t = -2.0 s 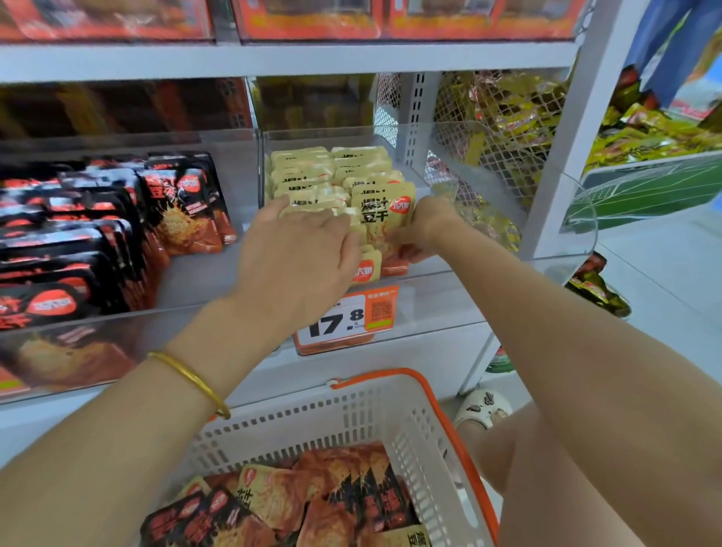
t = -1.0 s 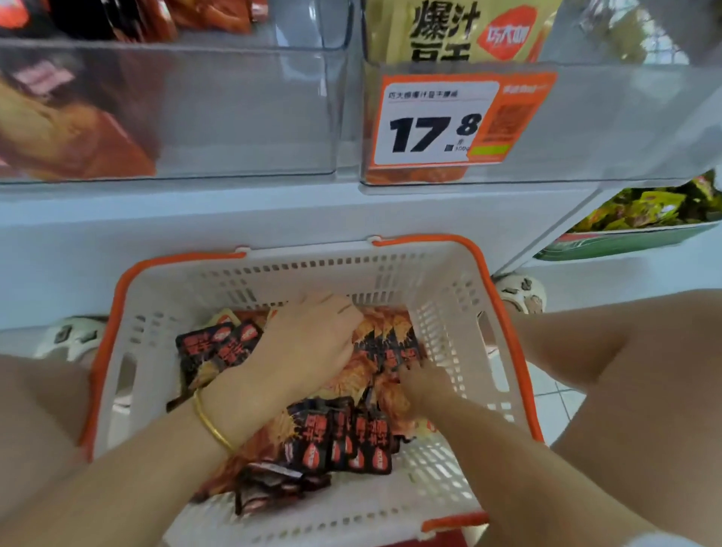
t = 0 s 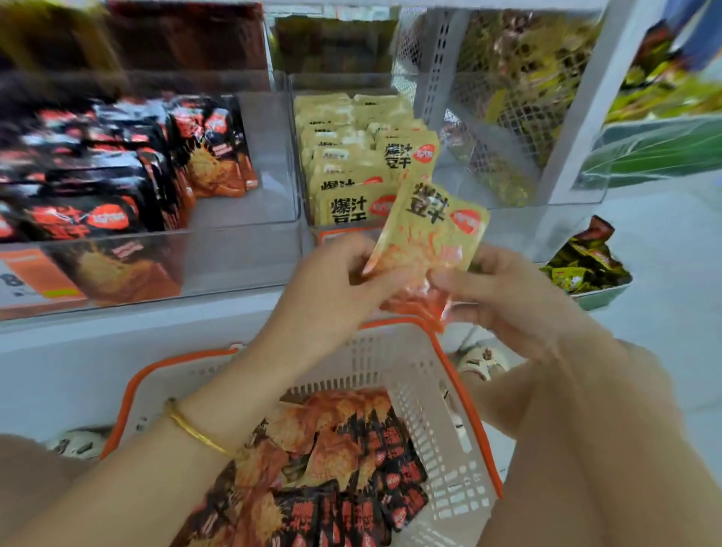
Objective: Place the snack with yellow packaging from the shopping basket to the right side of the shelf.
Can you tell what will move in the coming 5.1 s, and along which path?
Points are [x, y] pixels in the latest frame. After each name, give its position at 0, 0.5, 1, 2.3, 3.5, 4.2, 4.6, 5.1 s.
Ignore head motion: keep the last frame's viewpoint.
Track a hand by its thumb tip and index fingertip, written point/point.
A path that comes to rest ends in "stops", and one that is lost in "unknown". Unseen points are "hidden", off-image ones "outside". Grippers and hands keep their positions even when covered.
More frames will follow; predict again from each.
yellow snack packet: [425, 250] [417, 172] [409, 173] [409, 173] hidden hidden hidden hidden
yellow snack packet: [334, 458] [334, 458] [334, 458] [314, 374] [407, 183] [422, 173] stops
left hand: [417, 272]/[397, 272] [394, 181]/[365, 175] [378, 180]/[367, 158] [298, 370]/[286, 360] [393, 167]/[372, 174] [295, 387]/[301, 390] [300, 390]/[307, 392] [323, 417]/[328, 397]
right hand: [430, 276]/[417, 262] [420, 198]/[435, 190] [431, 191]/[444, 183] [329, 374]/[328, 359] [408, 205]/[416, 193] [347, 430]/[357, 425] [346, 502]/[360, 494] [350, 391]/[350, 396]

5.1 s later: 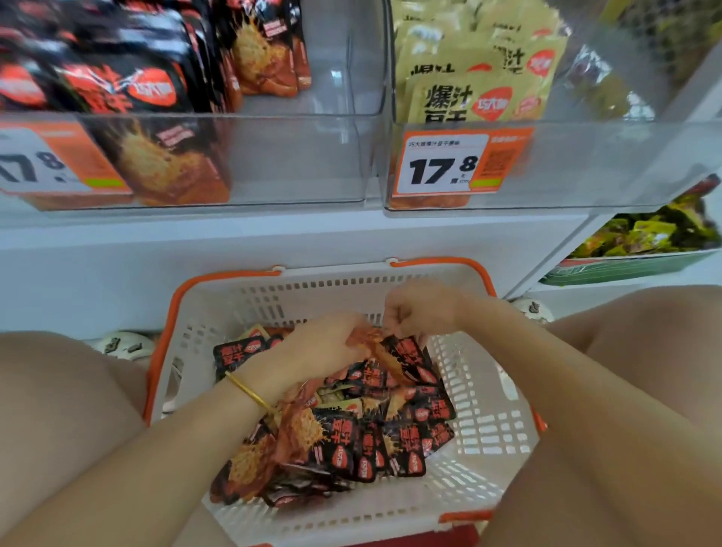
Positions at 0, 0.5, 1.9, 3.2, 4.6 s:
yellow snack packet: [320, 351] [320, 351] [320, 351] [350, 298] [520, 79]
black and orange snack packet: [398, 356] [343, 224] [260, 30] stops
left hand: [369, 349]/[373, 330] [331, 219]/[326, 213] [223, 153]/[235, 144] [327, 281]/[307, 267] [509, 69]/[488, 50]
right hand: [398, 327]/[399, 332] [353, 243]/[350, 215] [253, 79]/[261, 62] [368, 316]/[373, 305] [549, 92]/[586, 63]

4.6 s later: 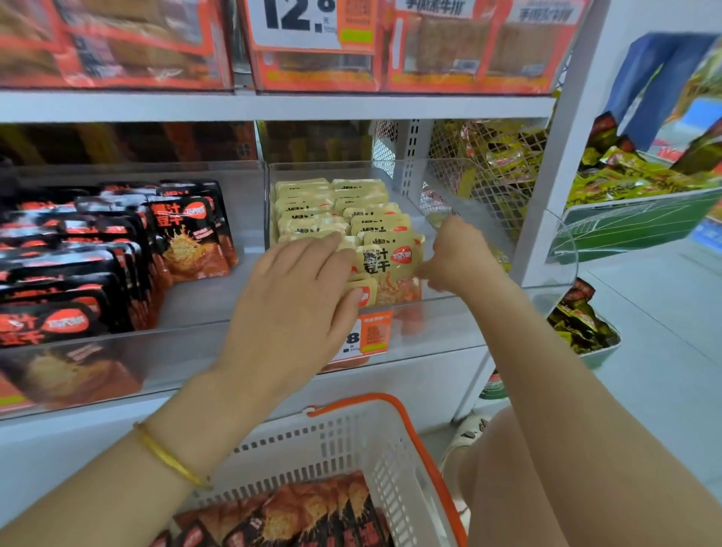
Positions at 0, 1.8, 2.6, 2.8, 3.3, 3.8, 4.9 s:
black and orange snack packet: hidden [199, 213] [199, 236] [196, 244] [196, 244] [196, 244] hidden
left hand: [354, 285]/[346, 263] [75, 288]/[80, 259] [85, 314]/[96, 275] [120, 409]/[142, 384] [182, 503]/[186, 501] [221, 479]/[210, 506] [83, 309]/[100, 293]
right hand: [414, 269]/[432, 250] [148, 234]/[167, 219] [189, 249]/[192, 241] [145, 322]/[144, 322] outside/[257, 505] [262, 511]/[266, 508] [184, 266]/[202, 250]

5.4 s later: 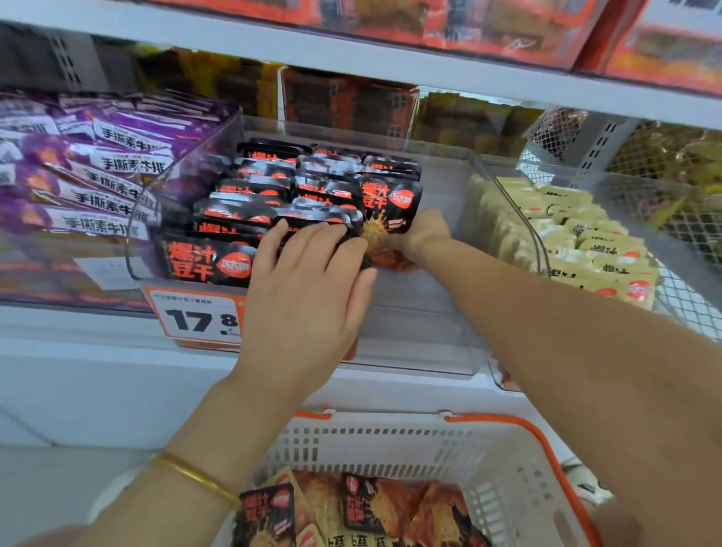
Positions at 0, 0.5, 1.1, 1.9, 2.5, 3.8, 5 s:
black and orange snack packet: [387, 218] [400, 244] [400, 244] [400, 244] hidden hidden hidden
black and orange snack packet: [444, 518] [444, 518] [443, 524] [454, 451] [394, 229] [388, 244] hidden
black and orange snack packet: [380, 504] [380, 504] [380, 504] [380, 504] [380, 504] [373, 503] [454, 227]
left hand: [361, 268]/[353, 255] [396, 425]/[406, 404] [366, 489]/[372, 477] [446, 407]/[447, 383] [361, 252]/[353, 247] [350, 471]/[339, 479] [355, 228]/[370, 202]
right hand: [370, 241]/[399, 235] [420, 463]/[425, 452] outside/[442, 515] [456, 476]/[449, 443] [392, 250]/[407, 242] [363, 545]/[372, 483] [433, 240]/[456, 216]

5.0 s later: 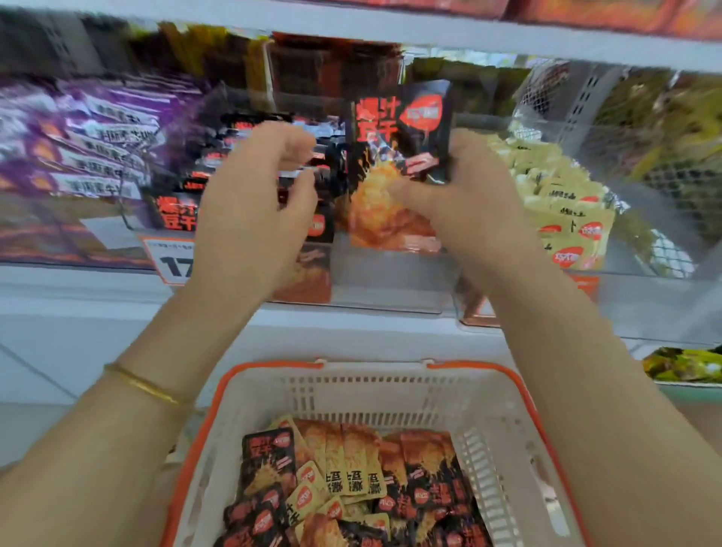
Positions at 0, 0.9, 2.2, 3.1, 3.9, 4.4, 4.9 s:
black and orange snack packet: [396, 168] [364, 189] [362, 199] [362, 199] hidden hidden hidden
black and orange snack packet: hidden hidden hidden [401, 312] [365, 195] [364, 203] [364, 203]
left hand: [307, 170]/[320, 148] [333, 201]/[330, 184] [390, 409]/[387, 409] [412, 321]/[403, 287] [328, 218]/[314, 202] [385, 383]/[387, 376] [376, 413]/[367, 417]
right hand: [378, 180]/[403, 161] [362, 198]/[383, 186] [437, 519]/[415, 465] [416, 332]/[420, 327] [378, 211]/[381, 210] [434, 412]/[438, 410] [398, 514]/[401, 457]

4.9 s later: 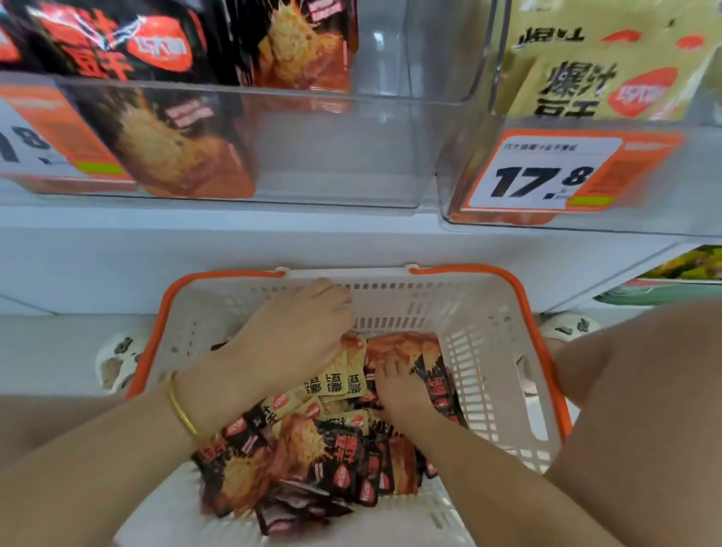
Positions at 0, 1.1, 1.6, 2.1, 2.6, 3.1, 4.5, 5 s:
black and orange snack packet: [389, 363] [237, 18] [306, 20] [302, 45] [302, 45] [302, 45] hidden hidden
black and orange snack packet: hidden [384, 407] [384, 407] [384, 407] [384, 407] [385, 401] [285, 14] [283, 9]
left hand: [337, 332]/[331, 334] [209, 18]/outside [179, 36]/[193, 7] [189, 92]/[229, 50] [332, 332]/[331, 329] [327, 329]/[327, 333] outside/[195, 12] outside/[191, 7]
right hand: [378, 410]/[384, 359] [292, 102]/[345, 88] [329, 50]/[338, 41] outside [403, 371]/[398, 356] [392, 399]/[397, 393] [319, 63]/[338, 67] [288, 70]/[324, 65]

